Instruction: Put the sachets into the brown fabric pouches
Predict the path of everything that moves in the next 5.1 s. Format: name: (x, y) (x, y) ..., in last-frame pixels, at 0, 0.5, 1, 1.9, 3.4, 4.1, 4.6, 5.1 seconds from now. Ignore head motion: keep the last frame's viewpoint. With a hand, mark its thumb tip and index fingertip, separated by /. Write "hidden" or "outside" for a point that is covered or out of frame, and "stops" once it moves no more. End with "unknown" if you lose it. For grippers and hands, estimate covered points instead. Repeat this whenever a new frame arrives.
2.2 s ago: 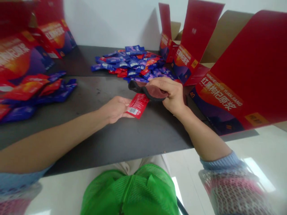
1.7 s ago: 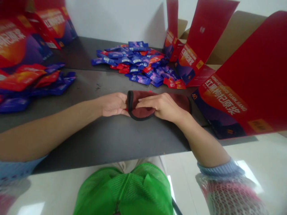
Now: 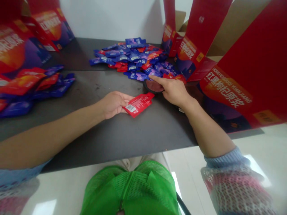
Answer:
brown fabric pouch with black trim: (170, 89) (159, 93) (157, 98) (169, 80) (157, 101) (172, 95) (157, 99) (159, 96)
red sachet: (139, 105) (139, 105) (140, 88) (136, 92) hidden (137, 100) (138, 101) (139, 102)
left hand: (131, 107)/(139, 102) (133, 97)/(140, 98) (129, 92)/(132, 89) (133, 100)/(136, 93) (132, 102)/(137, 97) (130, 102)/(137, 98) (131, 103)/(138, 96) (132, 102)/(138, 99)
right hand: (163, 89)/(149, 76) (157, 98)/(140, 84) (154, 105)/(133, 101) (170, 84)/(154, 67) (145, 105)/(131, 96) (164, 98)/(148, 95) (155, 107)/(131, 100) unknown

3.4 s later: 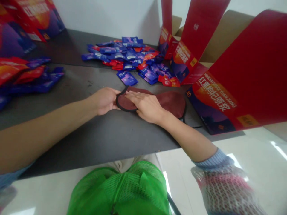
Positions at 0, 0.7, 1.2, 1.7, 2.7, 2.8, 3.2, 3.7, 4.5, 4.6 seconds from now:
brown fabric pouch with black trim: (152, 102) (167, 97) (152, 99) (155, 97) (159, 93) (162, 93) (159, 91) (153, 98) (153, 94) (149, 97)
red sachet: hidden (131, 100) (132, 101) (133, 102) (125, 102) (127, 101) (128, 99) (121, 103) (127, 101) (121, 104)
right hand: (139, 105)/(126, 96) (159, 99)/(143, 96) (150, 108)/(125, 99) unknown

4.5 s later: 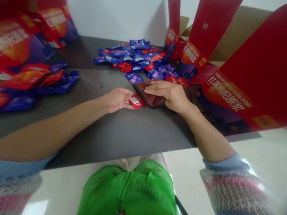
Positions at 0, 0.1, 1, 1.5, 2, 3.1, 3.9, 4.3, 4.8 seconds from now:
brown fabric pouch with black trim: (161, 94) (157, 98) (174, 93) (174, 92) (174, 94) (170, 95) (165, 90) (156, 89) (152, 98)
red sachet: (137, 102) (132, 104) (121, 88) (90, 77) (55, 65) hidden (50, 69) stops
blue sachet: (135, 78) (135, 78) (135, 78) (135, 78) (135, 78) (135, 78) (127, 99) (134, 106) (128, 114)
left hand: (134, 99)/(140, 97) (135, 100)/(140, 97) (109, 91)/(116, 87) unknown
right hand: (158, 93)/(143, 92) (150, 100)/(136, 100) (157, 93)/(147, 91) (161, 96)/(148, 89) (164, 98)/(148, 90) (156, 97)/(143, 88) (158, 89)/(152, 84) (163, 85)/(158, 79) (142, 104)/(135, 92)

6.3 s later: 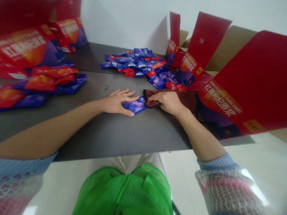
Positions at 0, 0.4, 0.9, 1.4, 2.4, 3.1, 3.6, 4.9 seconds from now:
brown fabric pouch with black trim: (170, 100) (156, 107) (168, 98) (154, 103) (165, 100) (176, 99) (165, 99) (173, 94)
blue sachet: (136, 106) (142, 97) (136, 102) (143, 93) (134, 100) (140, 100) (135, 101) (139, 100)
left hand: (135, 116)/(139, 98) (134, 116)/(138, 97) (138, 112)/(136, 95) (137, 106)/(131, 99) (139, 109)/(130, 78) (139, 109)/(129, 81) (140, 109)/(131, 84) (139, 108)/(130, 84)
right hand: (159, 102)/(148, 101) (144, 110)/(132, 109) (156, 102)/(143, 97) (147, 108)/(131, 104) (152, 104)/(140, 96) (165, 102)/(155, 104) (154, 101)/(144, 101) (163, 100)/(149, 95)

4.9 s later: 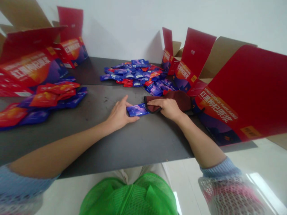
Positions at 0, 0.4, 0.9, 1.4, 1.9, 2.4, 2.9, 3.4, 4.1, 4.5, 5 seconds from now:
brown fabric pouch with black trim: (170, 102) (154, 109) (166, 106) (154, 110) (163, 107) (160, 108) (167, 109) (155, 111) (168, 105) (153, 109) (164, 105)
left hand: (138, 118)/(128, 95) (136, 118)/(128, 95) (138, 117)/(129, 95) (135, 117)/(130, 97) (138, 118)/(133, 101) (139, 118)/(125, 90) stops
right hand: (161, 108)/(147, 104) (145, 122)/(128, 111) (157, 112)/(144, 104) (147, 124)/(129, 113) (152, 113)/(140, 104) (146, 111)/(138, 102) (150, 106)/(147, 105) (145, 119)/(132, 107) (160, 108)/(148, 100) (150, 121)/(130, 112) (158, 112)/(144, 102)

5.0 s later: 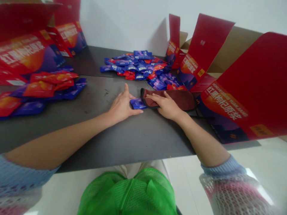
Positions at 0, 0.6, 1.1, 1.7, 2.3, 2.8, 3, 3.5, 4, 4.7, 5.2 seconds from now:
brown fabric pouch with black trim: (169, 100) (158, 103) (170, 101) (158, 101) (171, 104) (166, 104) (164, 104) (164, 103) (167, 107) (173, 102) (159, 103)
right hand: (161, 107)/(147, 97) (144, 116)/(132, 105) (158, 102)/(148, 98) (145, 108)/(134, 98) (153, 100)/(149, 95) unknown

